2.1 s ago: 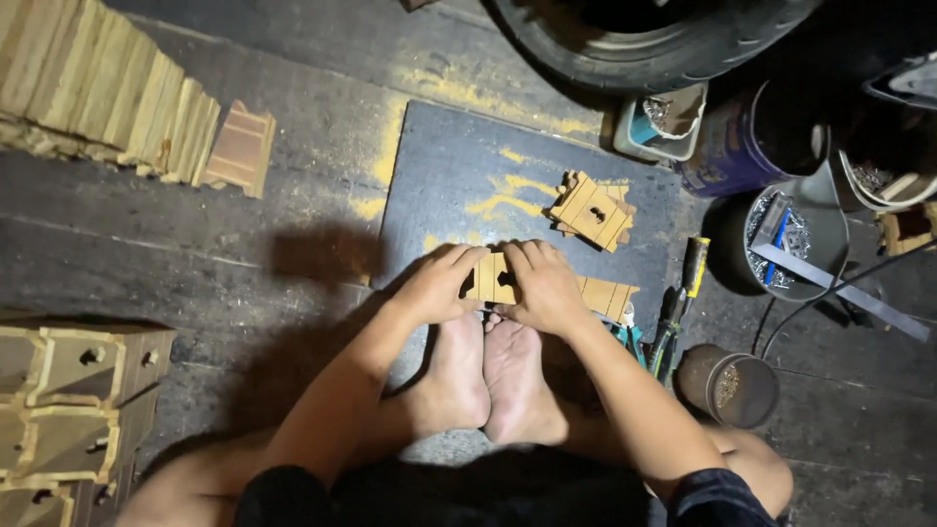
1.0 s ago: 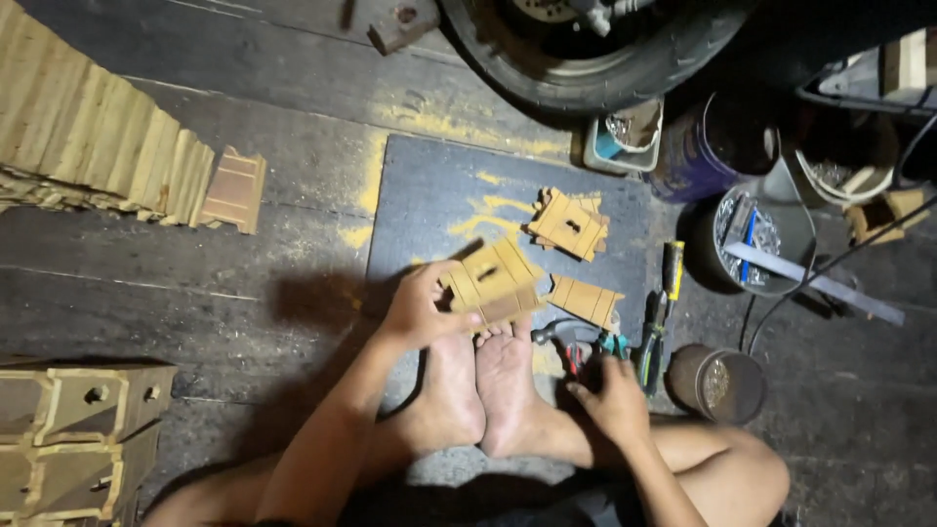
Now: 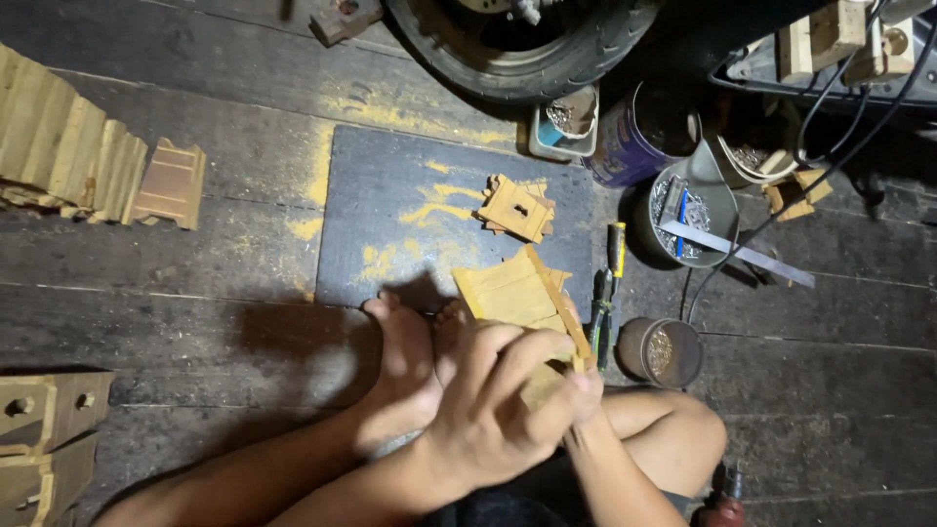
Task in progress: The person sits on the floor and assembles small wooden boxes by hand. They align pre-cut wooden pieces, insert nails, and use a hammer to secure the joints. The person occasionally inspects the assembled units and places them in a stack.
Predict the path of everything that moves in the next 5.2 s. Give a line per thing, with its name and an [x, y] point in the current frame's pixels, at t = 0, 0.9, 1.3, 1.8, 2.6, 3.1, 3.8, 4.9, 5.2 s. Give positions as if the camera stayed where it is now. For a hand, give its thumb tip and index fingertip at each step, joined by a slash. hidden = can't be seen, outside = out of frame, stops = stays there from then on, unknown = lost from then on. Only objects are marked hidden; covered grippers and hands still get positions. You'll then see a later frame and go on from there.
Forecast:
wooden box with cut-out hole: [521, 310] [452, 277] [453, 278] [456, 275] [462, 266] [456, 276] [460, 266] stops
claw hammer with red and black handle: hidden hidden hidden [533, 339] [533, 339] [537, 337] [544, 335] [552, 338] [563, 370]
left hand: [575, 383]/[587, 396] [426, 309]/[427, 260] [429, 311]/[428, 261] [429, 309]/[428, 262] [470, 298]/[452, 235] [479, 307]/[466, 243] [459, 301]/[457, 239] [455, 305]/[455, 243] [469, 289]/[447, 241]
right hand: [554, 346]/[548, 294] [469, 304]/[477, 270] [466, 306]/[481, 280] [658, 345]/[659, 333] [581, 325]/[593, 307] [471, 286]/[480, 279] [548, 369]/[549, 353] [545, 369]/[553, 324] [555, 394]/[558, 371]

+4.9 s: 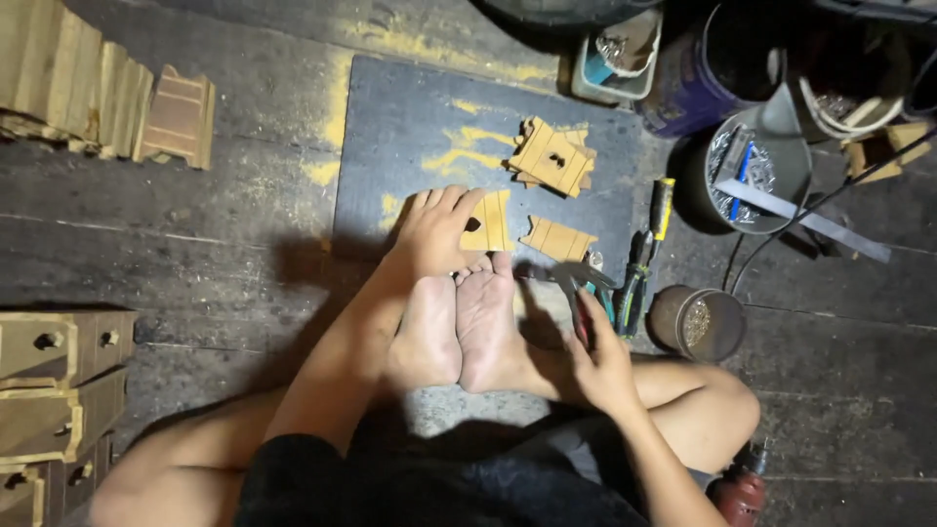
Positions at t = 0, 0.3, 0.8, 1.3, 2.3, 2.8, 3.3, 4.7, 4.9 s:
wooden box with cut-out hole: [482, 221] [484, 222] [484, 240] [465, 225] [451, 235] [452, 229] [462, 235] [479, 231] [479, 230]
claw hammer with red and black handle: [581, 306] [590, 338] [558, 351] stops
left hand: [478, 263]/[481, 196] [493, 248]/[472, 193] [478, 269]/[488, 210] [444, 256]/[464, 204] [441, 263]/[449, 208] [450, 218]/[451, 204] [461, 204]/[449, 205] stops
right hand: [570, 337]/[583, 291] [578, 361]/[583, 338] [497, 258]/[512, 226] [479, 249]/[501, 237] [448, 266]/[458, 206] [457, 265]/[459, 204] [475, 267]/[463, 204] [694, 314]/[699, 316] [694, 315]/[694, 317]

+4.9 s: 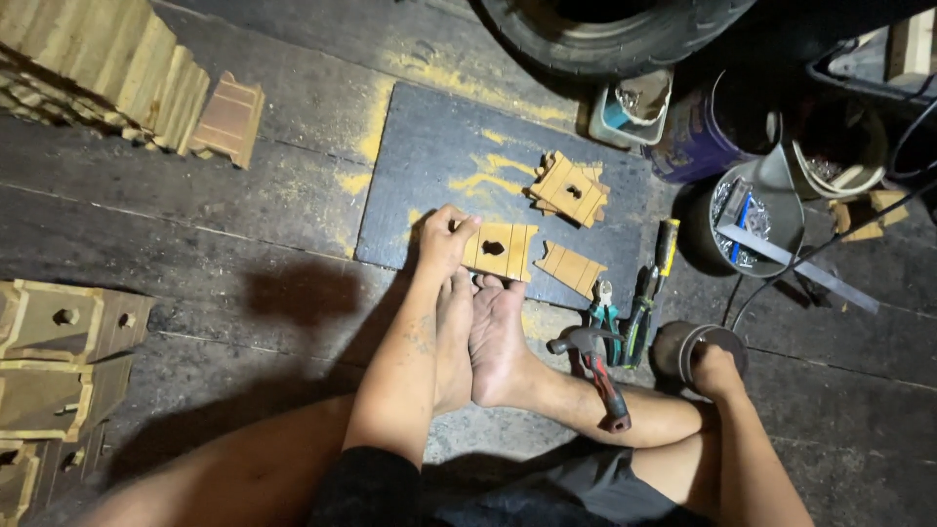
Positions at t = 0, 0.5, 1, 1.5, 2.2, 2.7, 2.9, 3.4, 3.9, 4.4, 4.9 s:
claw hammer with red and black handle: [599, 372] [599, 372] [599, 372] [599, 372] [599, 372] [599, 372] [598, 367] [595, 357] [554, 323] [538, 302] [550, 302]
right hand: [691, 352]/[691, 355] [692, 348]/[698, 346] [583, 292]/[585, 286] [498, 266]/[505, 267] [501, 269]/[505, 268] [496, 279]/[504, 275] [495, 288]/[495, 258] [584, 382]/[616, 337] [537, 347]/[550, 311] [516, 319]/[523, 318] [532, 324]/[537, 329]

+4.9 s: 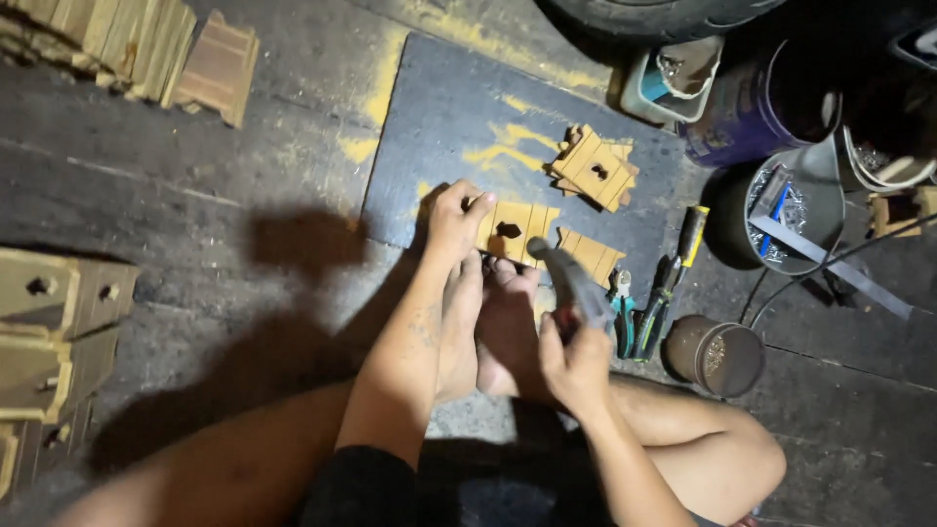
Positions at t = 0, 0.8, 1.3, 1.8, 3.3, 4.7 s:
wooden box with cut-out hole: [514, 230] [512, 229] [503, 229] [508, 219] [655, 404] [627, 381]
claw hammer with red and black handle: [572, 297] [536, 282] [603, 318] [737, 406] hidden hidden
left hand: [494, 196]/[483, 198] [492, 199]/[481, 200] [488, 197]/[480, 197] [485, 234]/[531, 194] outside/[661, 364] [617, 481]/[586, 521]
right hand: [548, 317]/[553, 322] [525, 315]/[530, 298] [538, 331]/[535, 295] [595, 360]/[615, 327] outside/[793, 360] [802, 355]/[704, 347]

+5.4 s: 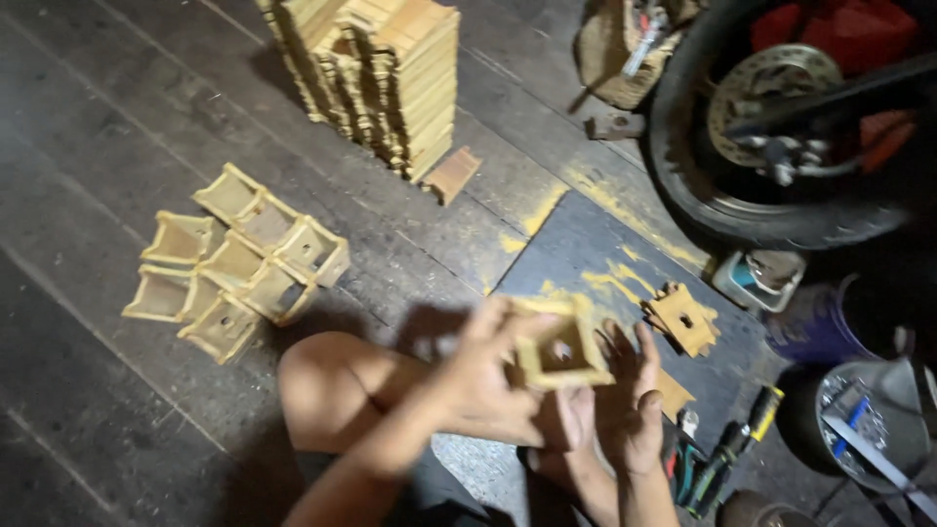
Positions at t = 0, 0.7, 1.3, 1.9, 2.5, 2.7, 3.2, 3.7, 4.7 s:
wooden box with cut-out hole: [556, 346] [138, 393] [155, 338] [185, 342] [185, 342] [185, 342] [161, 335] [113, 305] [143, 286]
open wooden box: [161, 294] [161, 294] [161, 294] [176, 279] [175, 254] [169, 254] [151, 252] stops
left hand: [535, 391]/[557, 321] [178, 394]/[120, 408] [140, 314]/[104, 302] [168, 264]/[194, 257] [182, 244]/[208, 238] [163, 257]/[202, 216] [132, 314]/[113, 302] [85, 310]/[76, 296] [121, 287]/[109, 281]
right hand: [660, 399]/[638, 327] [605, 378]/[611, 364] [605, 397]/[614, 388] [604, 404]/[611, 391] [603, 407]/[611, 395] [601, 404]/[611, 391] [602, 404]/[608, 394] [611, 412]/[617, 402] [611, 416]/[617, 403]

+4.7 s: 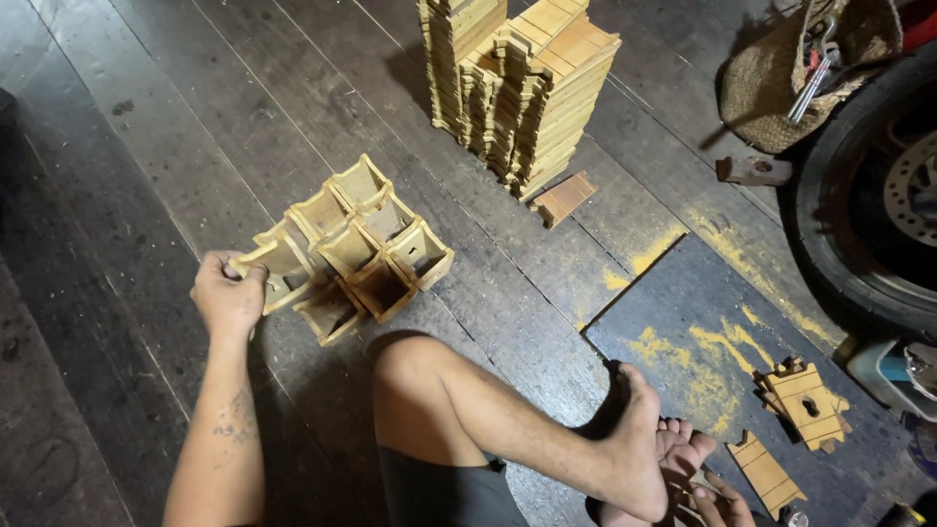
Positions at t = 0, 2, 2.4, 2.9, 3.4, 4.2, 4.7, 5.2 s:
flat grooved wooden panel: [766, 474] [766, 474] [766, 474] [766, 474] [753, 461] [781, 475] [722, 407] [723, 412]
small pile of wooden panels with holes: [804, 404] [804, 404] [804, 404] [801, 402] [810, 402] [824, 397] [817, 390] [817, 390]
left hand: [255, 270]/[247, 263] [628, 345]/[662, 388] [746, 397]/[782, 383] [798, 412]/[844, 403] [790, 413]/[844, 395] [809, 422]/[876, 406] [642, 286]/[654, 255] [575, 276]/[582, 247]
right hand: [697, 492]/[705, 479] outside/[756, 516] outside outside [760, 504]/[786, 489] [783, 497]/[827, 492] [727, 430]/[768, 419] [726, 434]/[758, 414]

